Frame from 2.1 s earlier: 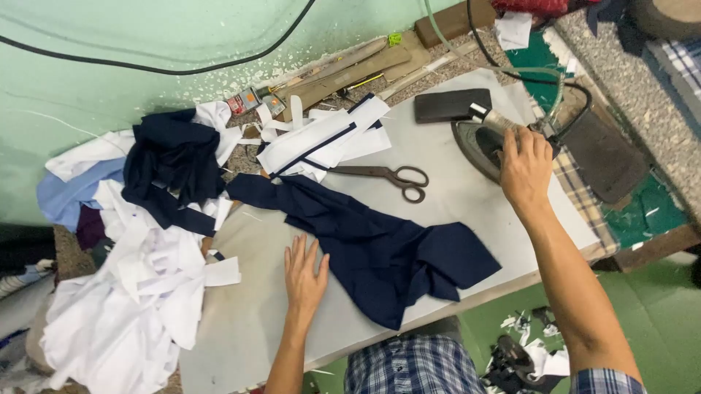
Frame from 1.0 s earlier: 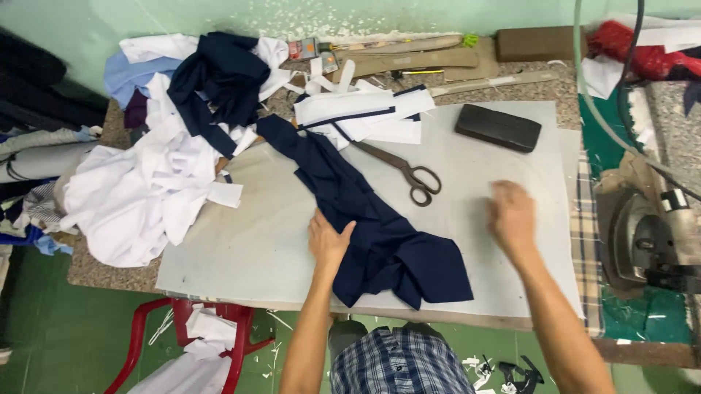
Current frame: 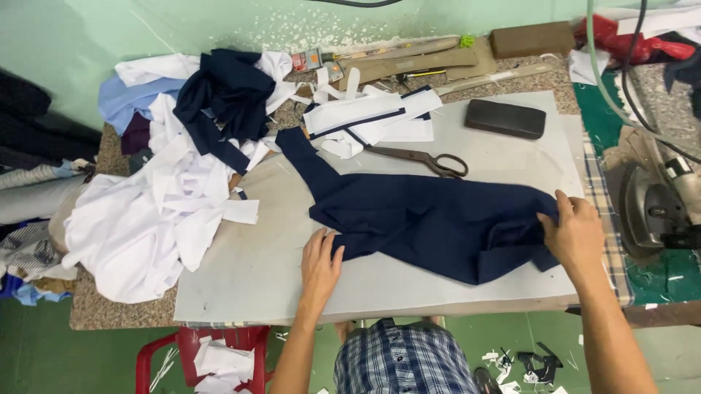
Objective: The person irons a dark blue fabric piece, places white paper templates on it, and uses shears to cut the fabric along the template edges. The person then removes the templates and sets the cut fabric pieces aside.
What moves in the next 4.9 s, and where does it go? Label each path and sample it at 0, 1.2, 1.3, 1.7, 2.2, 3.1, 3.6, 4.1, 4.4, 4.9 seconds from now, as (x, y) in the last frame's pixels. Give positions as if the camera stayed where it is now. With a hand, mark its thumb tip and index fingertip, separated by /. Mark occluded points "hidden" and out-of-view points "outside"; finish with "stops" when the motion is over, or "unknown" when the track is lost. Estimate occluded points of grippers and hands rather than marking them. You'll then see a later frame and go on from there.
dark blue fabric piece: (433, 224) (491, 110) (496, 129) (420, 193) (398, 243) (460, 256) (377, 272) (373, 278) stops
left hand: (341, 247)/(333, 233) (259, 108)/(275, 82) (210, 119)/(219, 97) (219, 283)/(225, 268) (261, 323)/(247, 298) (340, 247)/(332, 252) (229, 282)/(221, 284) (268, 230)/(266, 226) (214, 254)/(194, 245) (284, 271)/(265, 257)
right hand: (541, 217)/(558, 193) outside unknown

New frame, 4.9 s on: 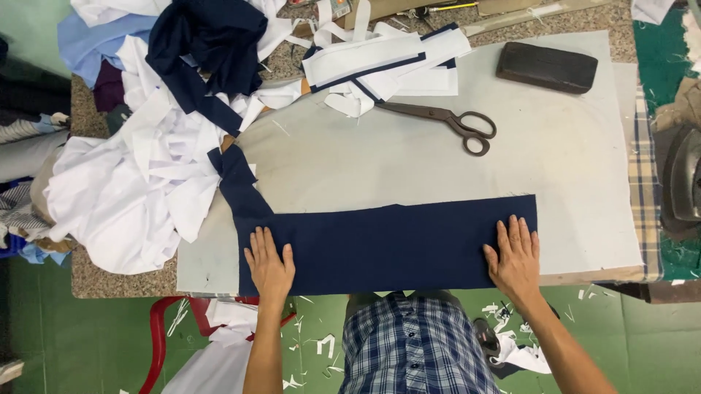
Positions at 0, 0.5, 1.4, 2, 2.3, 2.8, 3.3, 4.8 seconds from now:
metal steam iron: (686, 181) (686, 181) (467, 216) (307, 243) (275, 237) (369, 230) (451, 225) (598, 156)
left hand: (286, 244)/(265, 229) (274, 238)/(248, 224) (425, 249)/(402, 223) (218, 266)/(197, 255) (213, 274)/(187, 264) (290, 234)/(269, 213) (293, 234)/(271, 213) (277, 260)/(249, 249)
right hand: (484, 245)/(498, 223) (591, 228)/(614, 212) unknown

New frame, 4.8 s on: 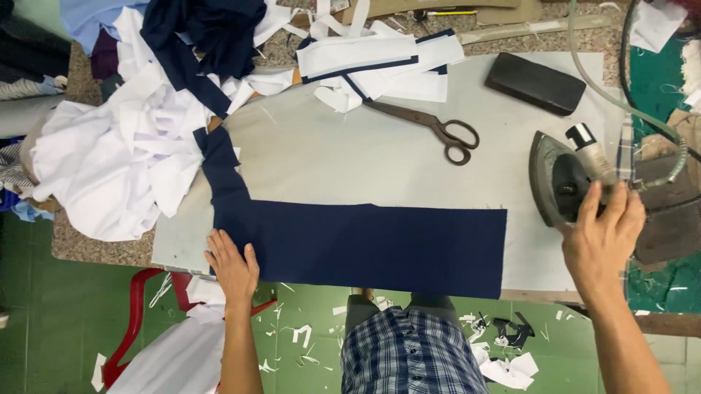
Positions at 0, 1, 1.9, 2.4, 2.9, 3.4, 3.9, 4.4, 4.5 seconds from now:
metal steam iron: (572, 181) (567, 182) (577, 160) stops
white rectangular template: (357, 57) (357, 57) (357, 58) (370, 146) (375, 277) (402, 268) (426, 237) stops
left hand: (247, 245)/(221, 231) (289, 227)/(263, 203) (328, 159)/(305, 146) (336, 185)/(326, 169) (347, 262)/(343, 247) (352, 258)/(353, 261) (376, 234)/(364, 246) (375, 237)/(354, 250) (368, 240)/(346, 255)
right hand: (567, 213)/(597, 188) (572, 180)/(598, 162) (358, 71)/(351, 33) (367, 158)/(360, 144) (388, 297)/(392, 272) (456, 276)/(457, 270) (479, 247)/(503, 230) (481, 244)/(511, 230) (481, 241)/(514, 224)

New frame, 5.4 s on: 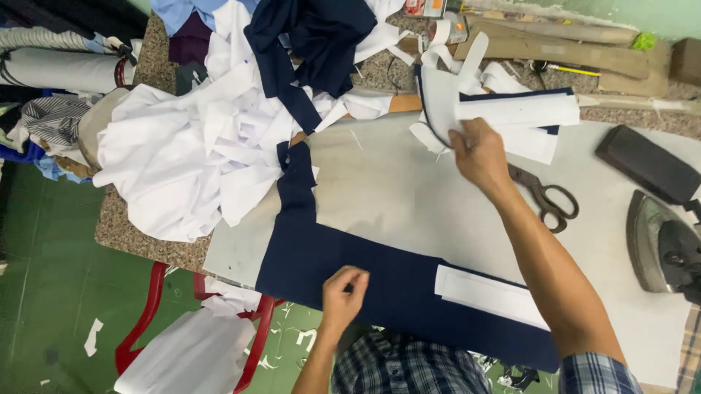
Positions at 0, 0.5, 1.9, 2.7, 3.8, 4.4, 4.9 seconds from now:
metal steam iron: (665, 247) (665, 247) (683, 248) (470, 268) (606, 330) (686, 243) outside
white rectangular template: (440, 104) (356, 287) (369, 258) stops
left hand: (364, 277)/(367, 279) (317, 274)/(321, 268) (451, 329)/(442, 315) (335, 345)/(318, 337) (415, 304)/(405, 285) (442, 326)/(430, 314) (381, 283)/(363, 263)
right hand: (452, 139)/(459, 135) (404, 303)/(419, 281) outside (448, 275)/(472, 265) (596, 314)/(627, 315) outside (560, 219)/(553, 198)

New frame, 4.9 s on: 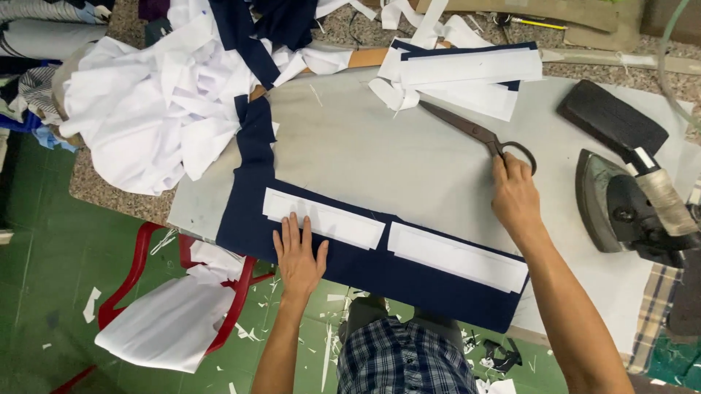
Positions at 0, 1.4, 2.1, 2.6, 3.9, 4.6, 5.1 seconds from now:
large metal shears: (489, 139) (640, 163) (630, 293) (625, 296) (578, 285) (562, 279) (543, 274)
left hand: (326, 238)/(308, 218) (481, 307)/(445, 293) (500, 289)/(476, 269) (501, 289)/(476, 269) (522, 279)/(518, 276) (521, 282)/(520, 278) (526, 284)/(519, 281)
right hand: (508, 180)/(502, 158) (674, 199)/(680, 166) (681, 317)/(653, 303) (674, 320)/(651, 311) (623, 308)/(600, 303) (604, 301)/(590, 301) (581, 299)/(573, 295)

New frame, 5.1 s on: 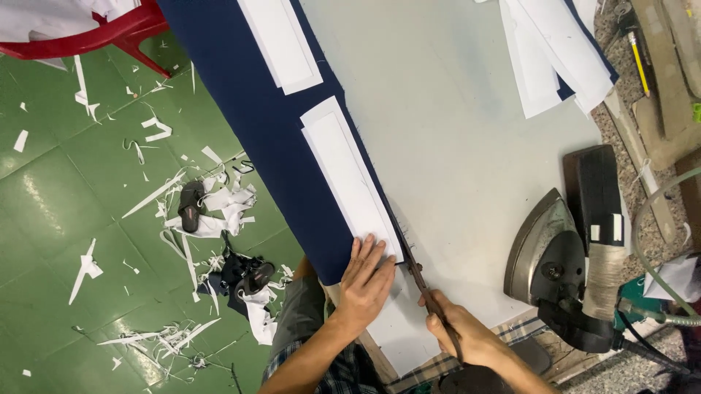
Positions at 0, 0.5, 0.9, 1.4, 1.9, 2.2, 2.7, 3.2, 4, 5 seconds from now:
large metal shears: (416, 270) (407, 248) (399, 228) (393, 213) (389, 201) (378, 181) (390, 192) (422, 344) (380, 321) (367, 287)
left hand: (395, 266)/(394, 258) (388, 266)/(388, 259) (384, 269)/(384, 263) (379, 270)/(378, 267) (378, 269)/(378, 267) (377, 270)/(376, 269) (384, 272)/(380, 265) (313, 280)/(291, 260) (327, 282)/(320, 261) (331, 283)/(321, 261)
right hand: (425, 314)/(417, 307) (408, 289)/(406, 284) (402, 270)/(398, 260) (394, 251)/(392, 242) (387, 239)/(388, 232) (374, 215)/(387, 228) (394, 230)/(393, 236) (440, 393)/(424, 380) (390, 368)/(378, 353) (372, 332)/(370, 328)

